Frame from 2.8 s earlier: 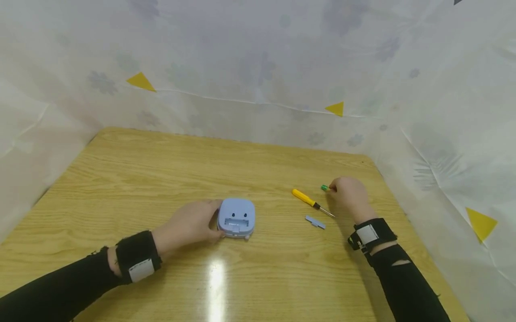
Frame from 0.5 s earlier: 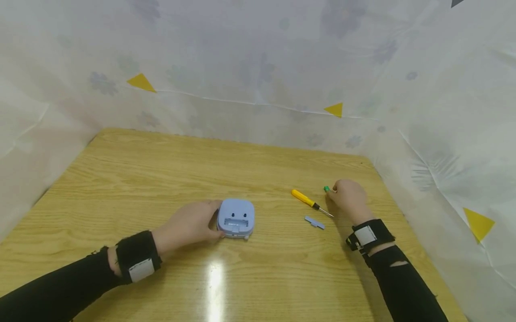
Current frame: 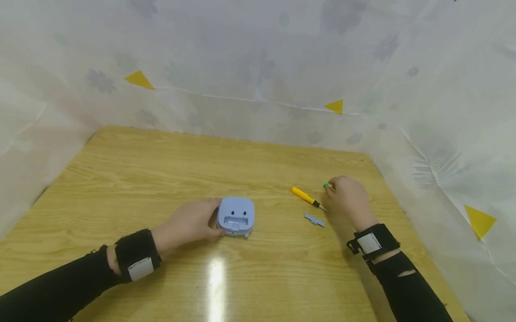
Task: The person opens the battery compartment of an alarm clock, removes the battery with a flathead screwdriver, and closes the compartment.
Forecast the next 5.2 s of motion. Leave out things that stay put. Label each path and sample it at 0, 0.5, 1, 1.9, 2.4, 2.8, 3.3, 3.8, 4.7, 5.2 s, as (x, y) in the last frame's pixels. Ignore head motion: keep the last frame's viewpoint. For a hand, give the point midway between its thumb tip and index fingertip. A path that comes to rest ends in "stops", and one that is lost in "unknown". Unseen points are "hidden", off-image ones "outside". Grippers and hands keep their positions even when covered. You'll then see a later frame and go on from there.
light blue battery cover: (314, 220) (314, 220) (314, 220) hidden hidden hidden hidden hidden (305, 216) (297, 207)
right hand: (330, 189) (318, 200) (310, 213) (308, 223) (311, 221) (312, 220) (314, 219) (315, 219) (311, 219) (300, 211)

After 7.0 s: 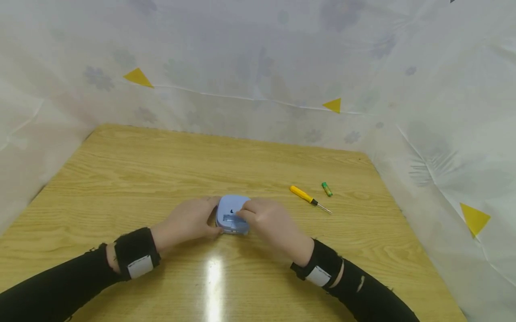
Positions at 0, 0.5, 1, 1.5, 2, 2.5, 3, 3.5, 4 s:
light blue battery cover: (236, 214) (232, 219) (230, 219) stops
right hand: (243, 215) (238, 221) (233, 225) stops

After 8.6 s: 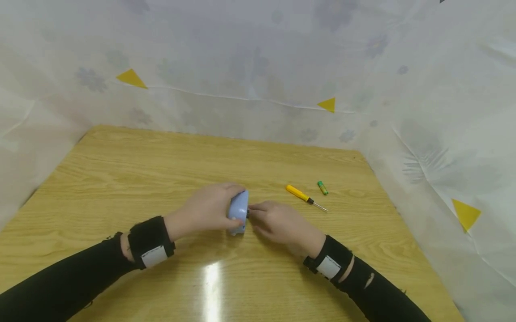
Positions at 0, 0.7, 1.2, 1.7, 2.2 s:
right hand: (253, 219) (259, 198) (247, 212) (247, 212) (243, 211)

